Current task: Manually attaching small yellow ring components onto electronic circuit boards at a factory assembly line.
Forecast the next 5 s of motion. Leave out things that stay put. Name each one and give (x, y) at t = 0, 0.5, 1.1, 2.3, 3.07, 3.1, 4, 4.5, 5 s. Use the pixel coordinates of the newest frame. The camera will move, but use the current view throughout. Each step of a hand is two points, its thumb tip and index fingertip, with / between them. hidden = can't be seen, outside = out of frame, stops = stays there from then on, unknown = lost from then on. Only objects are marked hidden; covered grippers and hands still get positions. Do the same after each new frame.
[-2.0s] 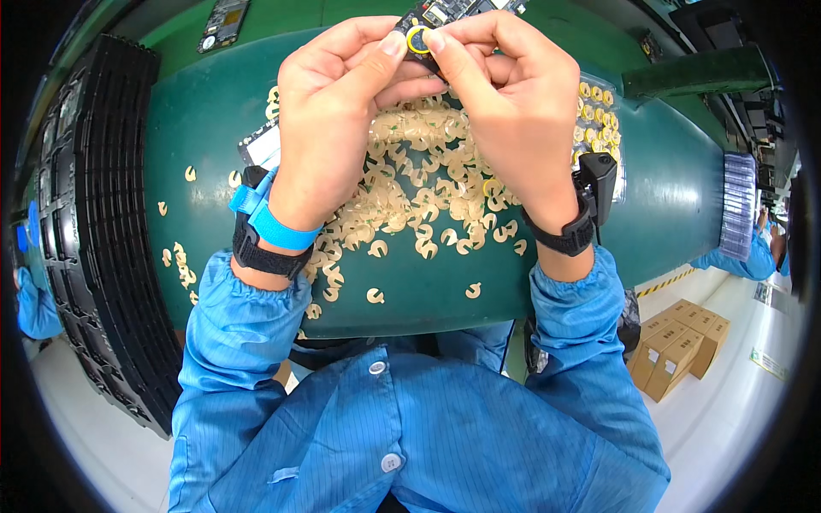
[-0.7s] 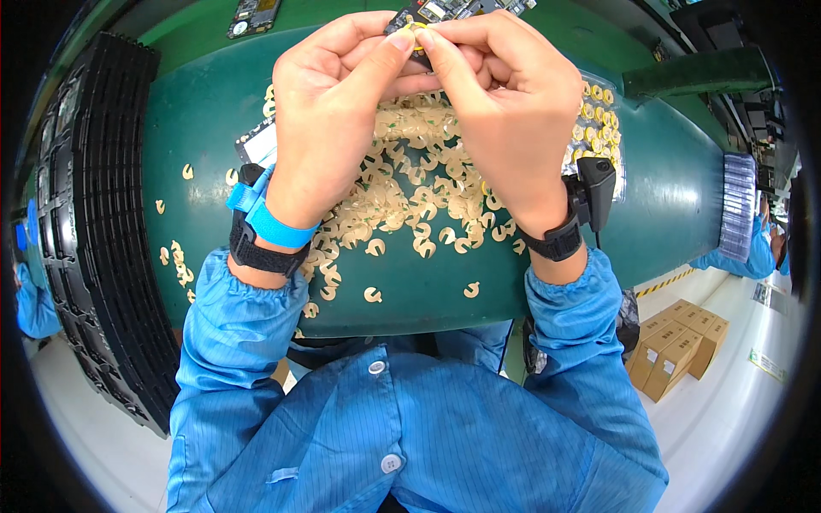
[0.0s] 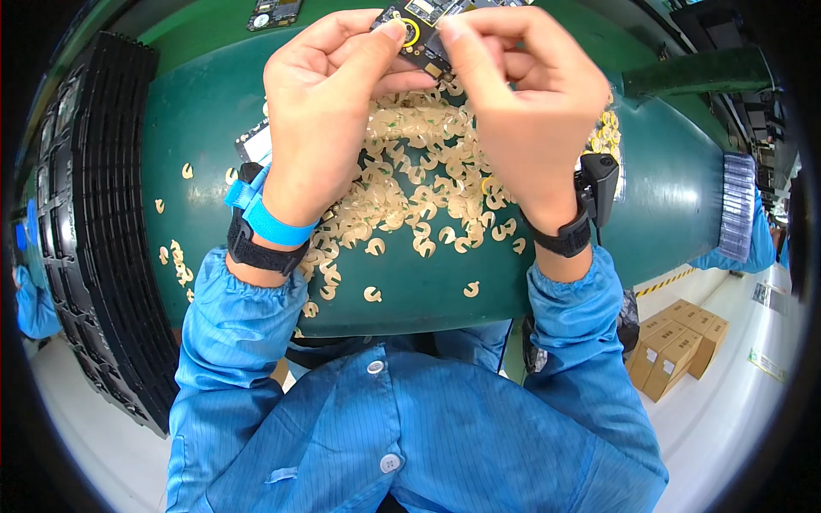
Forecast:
black circuit board: (443, 19) outside outside outside outside outside outside outside outside
yellow ring component: (405, 32) (392, 23) (392, 21) (352, 21) (405, 33) (405, 34) (407, 32) outside outside
left hand: (393, 34)/(409, 22) (384, 26)/(400, 18) (389, 26)/(401, 16) (397, 22)/(418, 24) (416, 37)/(437, 29) (416, 38)/(437, 29) (413, 36)/(433, 29) (400, 45)/(410, 31) (416, 53)/(432, 45)
right hand: (453, 36)/(469, 47) (452, 24)/(471, 59) (456, 27)/(483, 34) (462, 28)/(491, 19) (445, 30)/(469, 4) (445, 30)/(469, 4) (446, 28)/(466, 3) outside (586, 99)/(588, 85)

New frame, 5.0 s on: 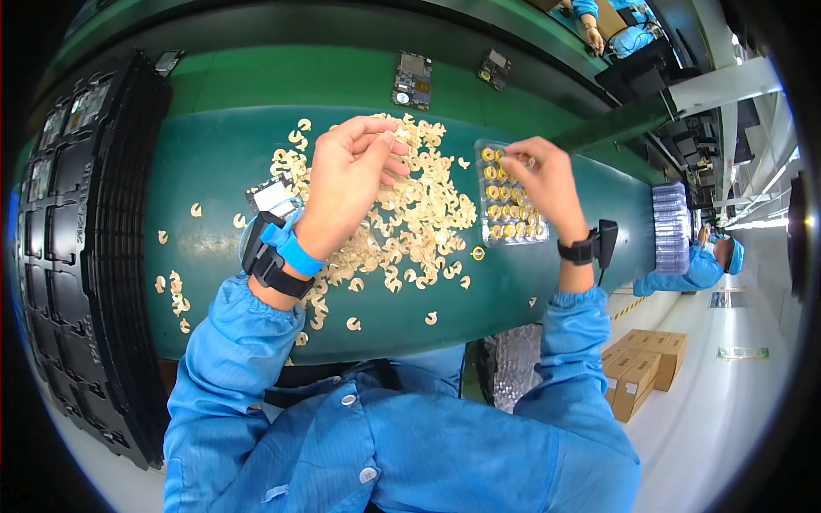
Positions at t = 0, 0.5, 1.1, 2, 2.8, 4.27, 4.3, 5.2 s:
black circuit board: (412, 80) (412, 80) (412, 80) (412, 80) (412, 80) (423, 86) (428, 88) (420, 98)
yellow ring component: hidden (456, 164) (395, 131) (395, 133) (401, 140) (476, 65) (479, 70) (386, 132)
left hand: (388, 139)/(399, 132) (412, 157)/(416, 149) (387, 137)/(388, 133) (390, 136)/(403, 141) (393, 143)/(404, 150) (395, 133)/(403, 124) (393, 131)/(402, 123) (371, 124)/(383, 118)
right hand: (510, 165)/(512, 154) (467, 162)/(461, 141) (414, 150)/(409, 141) (417, 154)/(420, 154) (419, 154)/(419, 137) (418, 109)/(473, 78) (424, 109)/(478, 79) (404, 136)/(407, 134)

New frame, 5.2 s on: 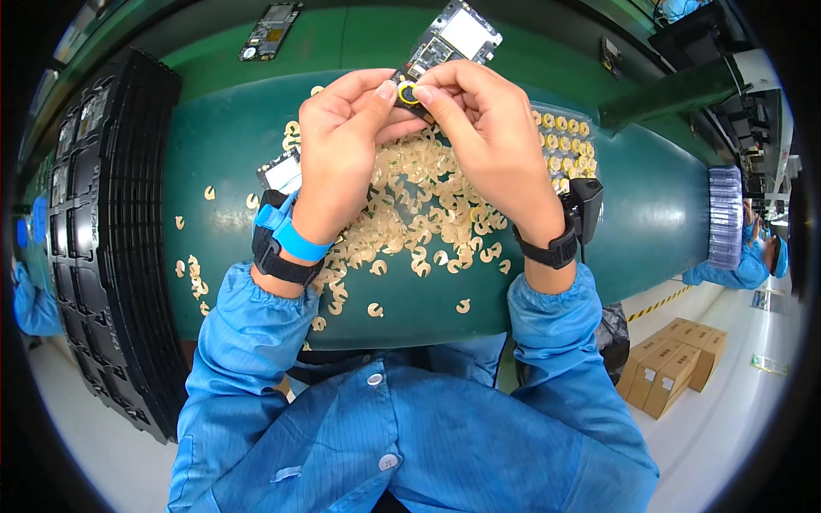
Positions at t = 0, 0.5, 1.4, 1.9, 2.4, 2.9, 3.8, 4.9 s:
black circuit board: (446, 51) (445, 55) (448, 58) (450, 57) (452, 54) (449, 51) (451, 51) (487, 29)
yellow ring component: (408, 94) (416, 98) (401, 117) (403, 118) (389, 118) (369, 129) (368, 143) (444, 50)
left hand: (389, 86)/(406, 78) (388, 90)/(406, 80) (404, 96)/(412, 81) (406, 95)/(411, 81) (402, 90)/(411, 79) (400, 89)/(409, 78) (397, 91)/(405, 73) (413, 102)/(405, 74)
right hand: (427, 97)/(433, 95) (424, 99)/(431, 99) (430, 101)/(440, 102) (428, 102)/(439, 102) (426, 97)/(434, 98) (425, 96)/(431, 95) (426, 97)/(433, 95) (498, 34)/(506, 56)

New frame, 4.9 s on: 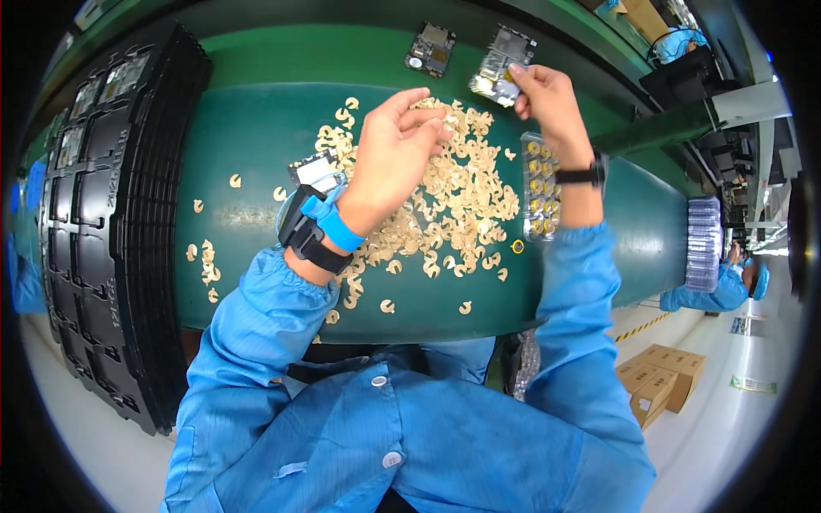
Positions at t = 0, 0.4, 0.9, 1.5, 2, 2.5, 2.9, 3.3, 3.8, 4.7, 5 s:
black circuit board: (503, 65) (549, 73) stops
black circuit board: (431, 50) (438, 49) (420, 41) (519, 88) (490, 94) (505, 120) (509, 96) (483, 96) (487, 106) (498, 116) (490, 114)
yellow ring component: (482, 85) (533, 86) (591, 93) stops
yellow ring component: (517, 246) (517, 246) hidden hidden (520, 245) (525, 216) (471, 134) (457, 123) (460, 126) (469, 129) (455, 118)
left hand: (440, 123)/(432, 98) (432, 123)/(438, 108) (422, 109)/(424, 105) (443, 113)/(452, 95) (432, 111)/(442, 98) (453, 132)/(461, 129) (455, 133)/(470, 127) (444, 124)/(452, 120) (447, 128)/(453, 126) (457, 139)/(466, 141) (443, 115)/(456, 126)
right hand: (512, 72)/(516, 91) (451, 52)/(483, 44) (438, 55)/(460, 23) (467, 116)/(475, 95) (528, 251)/(532, 233) (529, 228)/(533, 216) (478, 146)/(483, 134) (471, 142)/(471, 129) (467, 145)/(469, 139) (472, 152)/(476, 143) (485, 151)/(490, 148)

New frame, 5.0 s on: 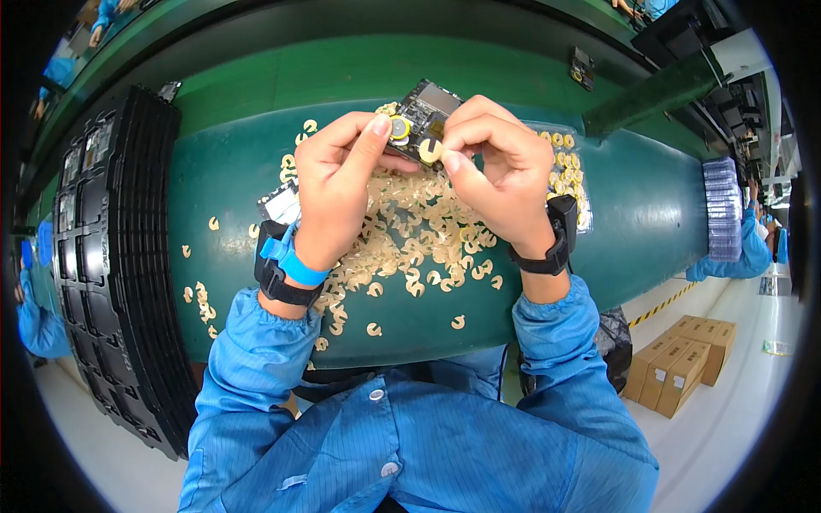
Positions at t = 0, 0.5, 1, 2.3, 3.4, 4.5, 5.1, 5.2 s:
black circuit board: (423, 119) (423, 126) (415, 115) (453, 115) (443, 120) (443, 129) stops
yellow ring component: (399, 127) (421, 129) (403, 136) (418, 145) (414, 148) (414, 155) stops
left hand: (387, 125)/(410, 133) (401, 133)/(416, 141) (391, 130)/(408, 136) (399, 138)/(410, 110) (397, 137)/(409, 106) (406, 140)/(412, 109) stops
right hand: (443, 156)/(449, 152) (434, 144)/(439, 133) (434, 150)/(437, 131) (429, 141)/(431, 142) (429, 138)/(432, 142) (431, 143)/(434, 141) stops

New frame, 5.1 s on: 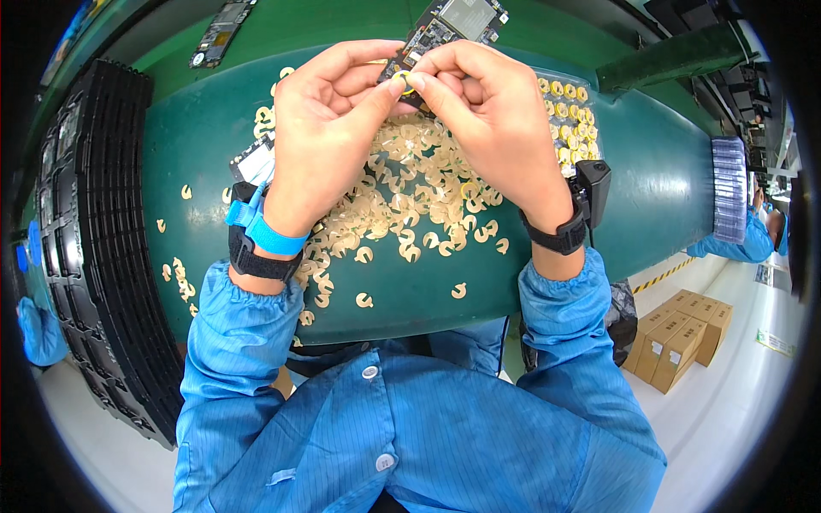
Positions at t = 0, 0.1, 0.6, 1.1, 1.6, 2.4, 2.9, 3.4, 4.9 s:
black circuit board: (444, 45) (443, 44) (437, 40) (437, 41) (437, 38) (393, 10) outside outside outside
yellow ring component: (404, 83) (404, 84) (397, 82) (398, 82) (401, 81) (354, 62) (430, 12) outside outside
left hand: (401, 85)/(402, 47) (399, 85)/(400, 48) (396, 81)/(400, 46) (396, 81)/(400, 46) (394, 79)/(396, 47) (383, 67)/(383, 38) (380, 72)/(372, 41) (390, 75)/(395, 54) (395, 76)/(403, 79)
right hand: (427, 87)/(431, 83) (427, 87)/(428, 82) (423, 81)/(424, 78) (424, 86)/(431, 82) (421, 83)/(426, 77) (442, 52)/(455, 23) outside (506, 124)/(503, 109) (428, 82)/(427, 69)

